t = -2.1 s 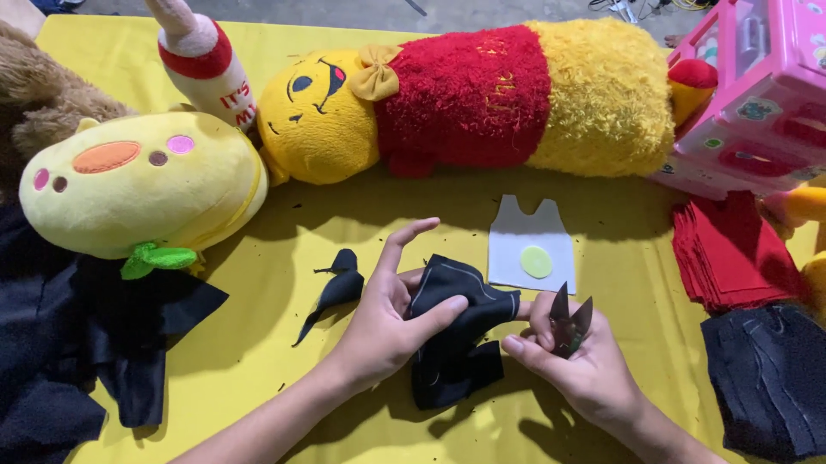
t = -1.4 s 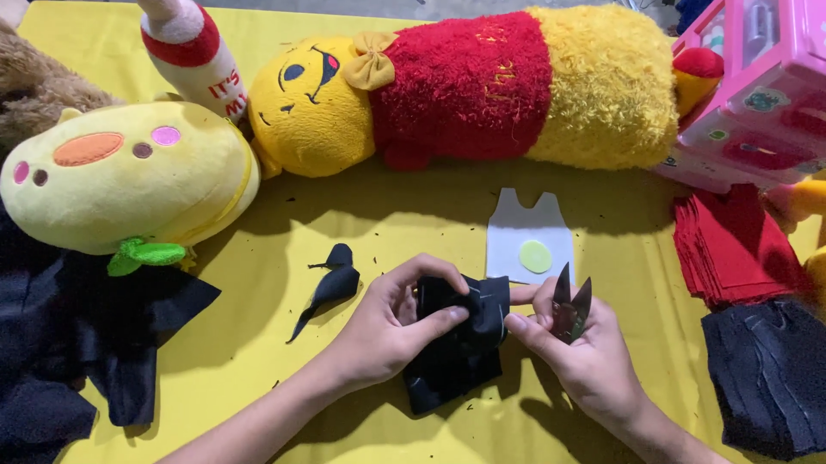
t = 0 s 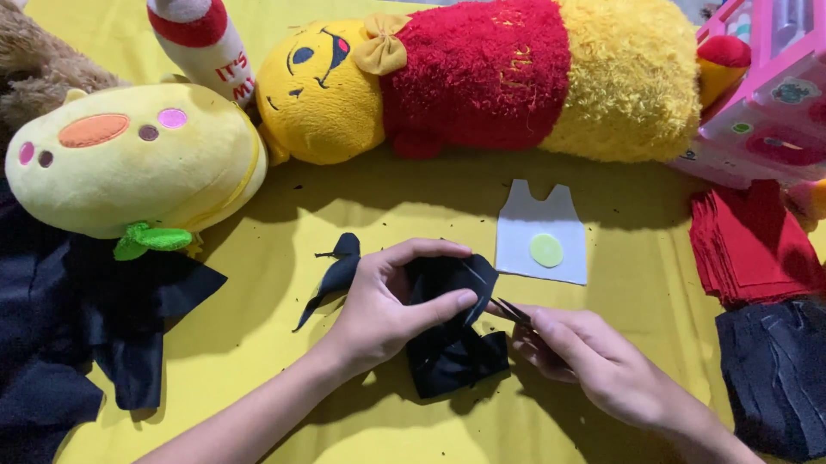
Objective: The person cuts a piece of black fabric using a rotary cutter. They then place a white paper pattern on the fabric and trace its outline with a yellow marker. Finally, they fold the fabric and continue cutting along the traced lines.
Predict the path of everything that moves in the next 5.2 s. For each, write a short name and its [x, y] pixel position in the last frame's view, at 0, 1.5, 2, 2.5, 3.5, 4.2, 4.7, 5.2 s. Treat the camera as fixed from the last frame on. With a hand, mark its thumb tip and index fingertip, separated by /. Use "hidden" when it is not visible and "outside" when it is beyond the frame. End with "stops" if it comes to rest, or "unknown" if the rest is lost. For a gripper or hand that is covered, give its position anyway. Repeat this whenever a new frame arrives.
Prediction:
left hand: [472, 298]/[468, 255] [481, 307]/[483, 271] [488, 312]/[486, 287] [488, 310]/[486, 279] [485, 307]/[483, 273] [487, 312]/[487, 274] stops
right hand: [535, 318]/[488, 333] [528, 322]/[543, 360] [527, 320]/[540, 358] [523, 323]/[544, 363] [524, 324]/[517, 356] [524, 323]/[539, 362] stops

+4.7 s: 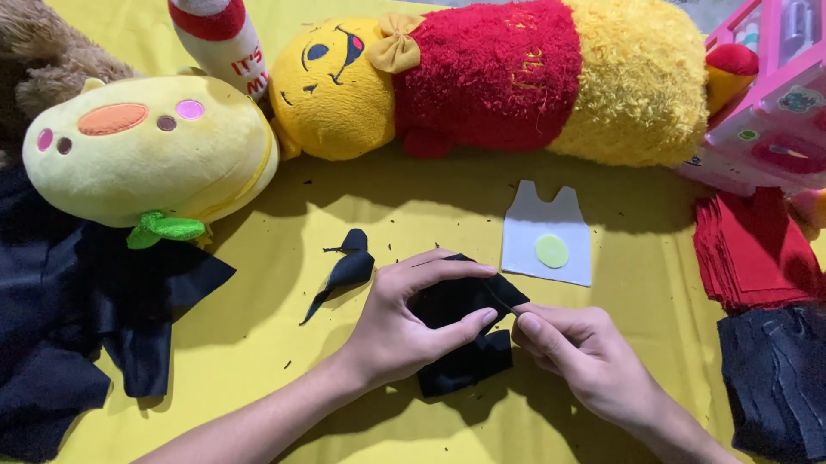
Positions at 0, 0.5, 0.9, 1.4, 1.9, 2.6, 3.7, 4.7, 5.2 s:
black thread snips: [510, 309] [511, 310] [512, 309] [510, 307] [509, 307] [509, 307] [510, 308] [526, 293] [515, 298]
left hand: [494, 311]/[496, 273] [495, 310]/[496, 273] [496, 312]/[497, 272] [499, 314]/[498, 275] [499, 314]/[500, 274] [503, 321]/[501, 277] [504, 329]/[503, 277] [474, 280]/[469, 238] [483, 295]/[457, 251]
right hand: [526, 318]/[545, 359] [526, 318]/[543, 359] [522, 319]/[521, 349] [521, 318]/[525, 357] [521, 317]/[528, 357] [521, 317]/[525, 358] [519, 317]/[524, 359] [541, 298]/[548, 349] [532, 314]/[506, 318]

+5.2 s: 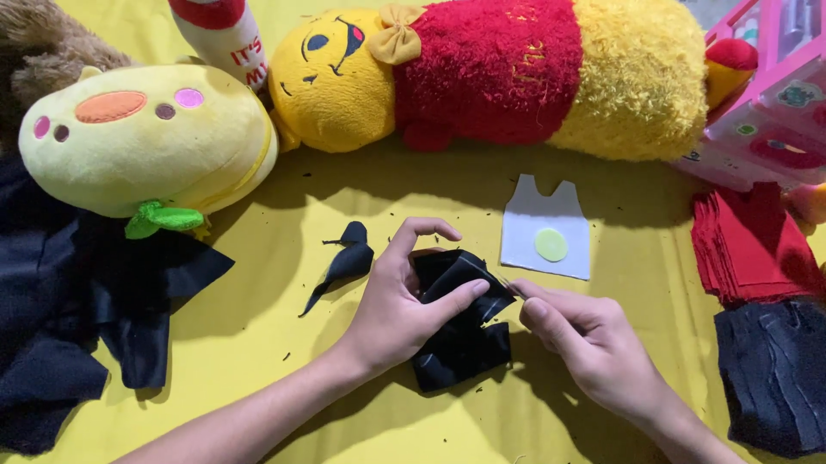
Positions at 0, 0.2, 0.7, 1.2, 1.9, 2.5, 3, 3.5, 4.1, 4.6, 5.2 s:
black thread snips: [515, 291] [513, 296] [509, 296] [509, 295] [508, 295] [509, 297] [507, 298] [506, 299] [516, 288] [529, 282] [559, 284]
left hand: [483, 286]/[458, 243] [482, 286]/[456, 242] [484, 284]/[457, 245] [484, 288]/[447, 250] [486, 289]/[440, 254] [486, 289]/[437, 258] [492, 296]/[436, 263] [493, 302]/[438, 268] [479, 281]/[454, 248] [472, 267]/[450, 248] [479, 277]/[471, 272]
right hand: [532, 307]/[506, 311] [521, 313]/[500, 290] [517, 311]/[499, 294] [519, 312]/[500, 291] [518, 312]/[501, 293] [520, 312]/[500, 295] [517, 314]/[496, 293] [516, 315]/[499, 296] [528, 305]/[501, 282] [542, 299]/[514, 270] [534, 305]/[515, 259]

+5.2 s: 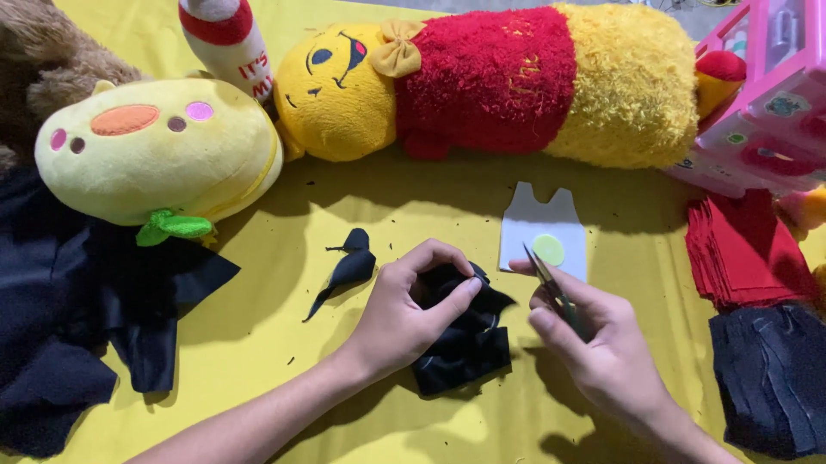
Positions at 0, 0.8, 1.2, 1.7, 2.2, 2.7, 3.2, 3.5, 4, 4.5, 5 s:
black thread snips: [555, 290] [526, 273] [511, 264] [502, 274] [501, 287] [503, 289] [505, 293] stops
left hand: [476, 283]/[469, 279] [470, 268]/[469, 260] [466, 268]/[461, 258] [471, 276]/[470, 261] [474, 283]/[477, 262] [472, 280]/[463, 253] [473, 278]/[476, 264] [474, 282]/[477, 264] [483, 295]/[486, 271] [486, 302]/[488, 272] [487, 304]/[492, 272]

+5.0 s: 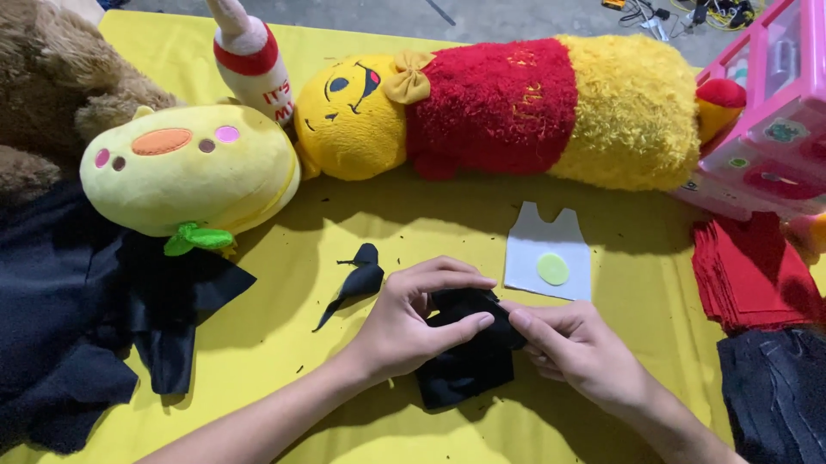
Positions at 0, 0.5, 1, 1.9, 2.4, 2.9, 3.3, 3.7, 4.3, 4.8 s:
black fabric piece with chalk outline: [466, 351] [465, 350] [464, 337] stops
left hand: [489, 317]/[494, 286] [489, 317]/[494, 286] [476, 295]/[483, 265] [480, 303]/[460, 262] [480, 304]/[453, 265] [481, 307]/[455, 265] [474, 292]/[456, 259] [468, 286]/[445, 260] [467, 282]/[470, 261] [478, 301]/[477, 268]
right hand: [518, 318]/[516, 357] [518, 318]/[497, 344] [522, 311]/[504, 341] [507, 319]/[473, 311] [508, 320]/[481, 311] [508, 321]/[483, 306] [514, 313]/[481, 304] [513, 313]/[483, 303] [510, 315]/[482, 329] [514, 313]/[484, 327]

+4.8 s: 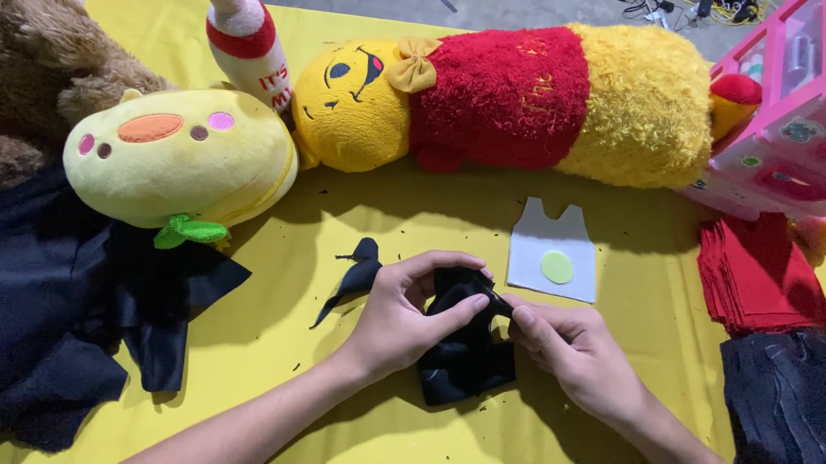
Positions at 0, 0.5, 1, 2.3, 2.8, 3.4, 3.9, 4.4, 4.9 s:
left hand: [484, 302]/[483, 268] [490, 313]/[493, 277] [490, 313]/[493, 276] [491, 315]/[495, 272] [494, 321]/[498, 269] [484, 297]/[495, 262] [481, 293]/[484, 280] [487, 306]/[487, 283] [488, 307]/[489, 282]
right hand: [520, 314]/[488, 327] [515, 316]/[523, 360] [512, 320]/[482, 325] [512, 320]/[482, 324] [512, 320]/[487, 338] [519, 315]/[484, 312] [519, 315]/[500, 344] [512, 319]/[481, 307] [510, 321]/[481, 304]

